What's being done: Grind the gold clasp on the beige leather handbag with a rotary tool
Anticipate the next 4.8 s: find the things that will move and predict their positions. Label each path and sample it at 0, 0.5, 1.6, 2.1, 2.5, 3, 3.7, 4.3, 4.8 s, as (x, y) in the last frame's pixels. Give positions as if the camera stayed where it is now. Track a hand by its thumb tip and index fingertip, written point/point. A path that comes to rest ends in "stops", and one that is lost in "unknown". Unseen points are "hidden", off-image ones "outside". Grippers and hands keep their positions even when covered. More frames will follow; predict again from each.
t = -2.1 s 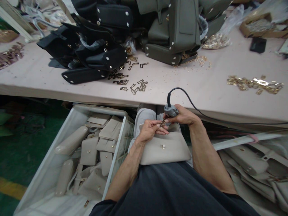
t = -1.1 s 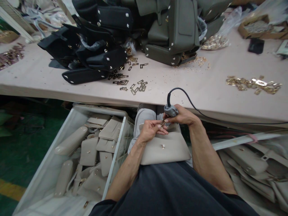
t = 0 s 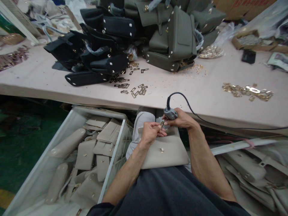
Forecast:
grey corded rotary tool: (170, 115) (197, 106) (192, 108) (183, 106) (176, 106) (178, 105) (187, 105) (192, 105) (221, 92)
right hand: (165, 124)/(164, 120) (182, 100)/(184, 100) (178, 103)/(181, 102) (167, 104)/(169, 103) (160, 105)/(163, 105) (162, 103)/(165, 104) (172, 100)/(176, 101) (177, 101)/(180, 101) (208, 81)/(213, 84)

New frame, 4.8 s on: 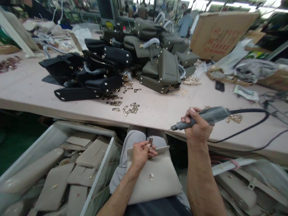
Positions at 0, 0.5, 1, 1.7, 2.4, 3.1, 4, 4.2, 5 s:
grey corded rotary tool: (202, 118) (192, 106) (192, 108) (188, 105) (187, 104) (175, 120) (168, 122) stops
beige leather handbag with gold clasp: (153, 175) (155, 171) (154, 169) (153, 168) stops
left hand: (154, 141)/(155, 144) (154, 140)/(155, 143) (153, 139)/(153, 141) stops
right hand: (191, 108)/(195, 110) (185, 98)/(187, 100) (187, 101)/(189, 103) (183, 98)/(185, 100) (182, 97)/(183, 99) (167, 114)/(171, 115) (160, 116)/(162, 118) (160, 116)/(163, 118) (158, 118)/(160, 119)

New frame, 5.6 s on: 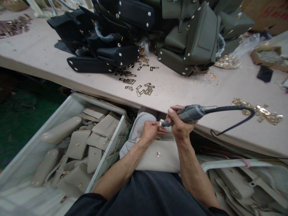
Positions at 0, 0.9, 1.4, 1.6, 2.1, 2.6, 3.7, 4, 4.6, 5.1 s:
grey corded rotary tool: (185, 116) (180, 116) (212, 119) (203, 121) (206, 122) (203, 122) (209, 122) (211, 122) (214, 121) (223, 115)
right hand: (170, 109)/(173, 109) (163, 123)/(163, 118) (197, 113)/(200, 111) (191, 115)/(192, 115) (195, 114)/(195, 114) (189, 116)/(191, 116) (196, 115)/(197, 116) (198, 116)/(199, 116) (200, 114)/(202, 115) (217, 106)/(219, 108)

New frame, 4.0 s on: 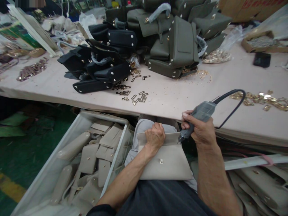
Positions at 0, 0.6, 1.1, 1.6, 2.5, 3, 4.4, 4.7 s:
grey corded rotary tool: (198, 119) (200, 118) (210, 111) (204, 103) (205, 104) (205, 104) (204, 106) (196, 111)
right hand: (184, 115)/(187, 115) (186, 113)/(190, 113) (202, 102)/(206, 104) (204, 93)/(208, 96) (204, 94)/(207, 98) (205, 94)/(207, 98) (204, 96)/(206, 99) (189, 102)/(194, 105)

